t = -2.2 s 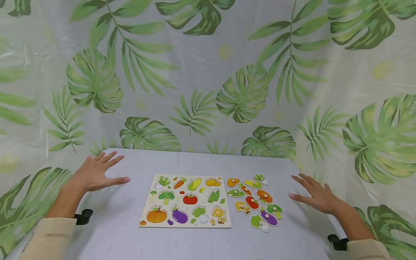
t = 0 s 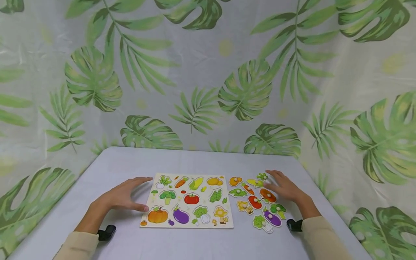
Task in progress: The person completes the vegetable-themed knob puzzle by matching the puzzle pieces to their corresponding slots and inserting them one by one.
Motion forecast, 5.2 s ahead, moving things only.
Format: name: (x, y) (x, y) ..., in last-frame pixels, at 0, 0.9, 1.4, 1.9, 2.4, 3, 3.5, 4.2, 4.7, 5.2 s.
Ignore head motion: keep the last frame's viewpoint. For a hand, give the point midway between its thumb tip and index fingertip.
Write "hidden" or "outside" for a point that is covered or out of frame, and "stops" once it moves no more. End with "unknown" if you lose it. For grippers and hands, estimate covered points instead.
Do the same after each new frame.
white radish puzzle piece: (263, 178) (263, 178) (263, 177) (265, 178) (263, 179) (261, 173) (244, 171) (219, 172) (203, 174) (188, 178)
right hand: (266, 177) (266, 177) (267, 177) (269, 176) (268, 177) (263, 171) (247, 171) (222, 172) (207, 174) (192, 177)

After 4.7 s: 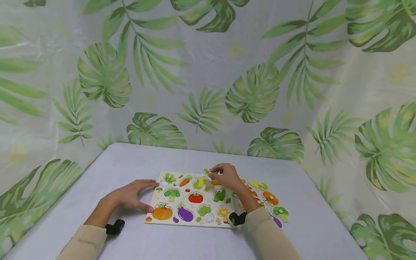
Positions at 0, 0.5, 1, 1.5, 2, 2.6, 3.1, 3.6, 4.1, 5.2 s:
white radish puzzle piece: (209, 173) (194, 176) (180, 179) (170, 178) (165, 179) (165, 180) (165, 180) (165, 180) (168, 181) (168, 181)
right hand: (212, 173) (198, 176) (184, 176) (175, 176) (170, 179) (170, 180) (170, 180) (172, 178) (183, 176) (219, 175)

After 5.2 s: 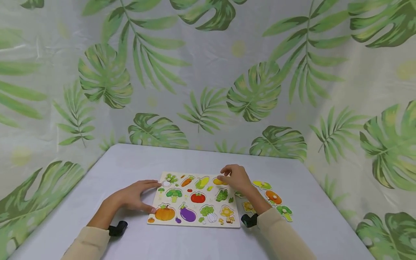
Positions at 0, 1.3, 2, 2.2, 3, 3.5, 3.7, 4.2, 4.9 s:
orange carrot puzzle piece: (254, 190) (254, 190) (254, 190) (254, 190) (254, 189) (255, 189) (254, 189) (244, 184) (221, 181)
right hand: (221, 175) (256, 184) (257, 189) (257, 190) (257, 188) (256, 188) (255, 187) (246, 184) (223, 180)

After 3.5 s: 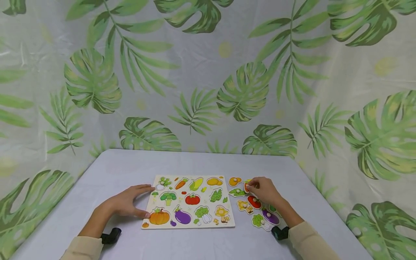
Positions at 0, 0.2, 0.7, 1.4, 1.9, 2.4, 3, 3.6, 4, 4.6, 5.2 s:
orange carrot puzzle piece: (248, 188) (247, 187) (237, 183) (214, 182) (202, 183) (192, 183) (185, 183) (181, 185) stops
right hand: (249, 187) (248, 186) (238, 182) (216, 180) (204, 181) (195, 182) (188, 181) (185, 183) stops

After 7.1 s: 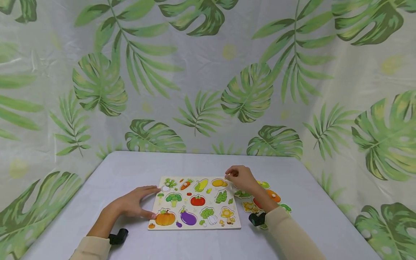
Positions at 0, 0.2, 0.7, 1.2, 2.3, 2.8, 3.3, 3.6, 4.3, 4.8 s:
yellow corn puzzle piece: (263, 185) (263, 185) (263, 185) (263, 185) (263, 185) (259, 183) (259, 183) (259, 183) (257, 181) (253, 180)
right hand: (228, 175) (234, 175) (249, 176) (257, 179) (260, 184) (261, 182) (262, 182) (262, 182) (258, 180) (253, 179)

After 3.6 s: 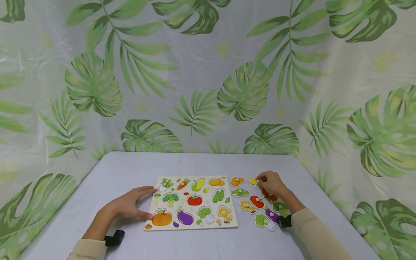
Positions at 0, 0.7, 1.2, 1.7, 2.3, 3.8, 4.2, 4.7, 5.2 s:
yellow corn puzzle piece: (255, 182) (253, 180) (249, 179) (238, 177) (224, 176) (197, 184) stops
right hand: (259, 180) (255, 179) (250, 177) (241, 175) (227, 174) (202, 182) stops

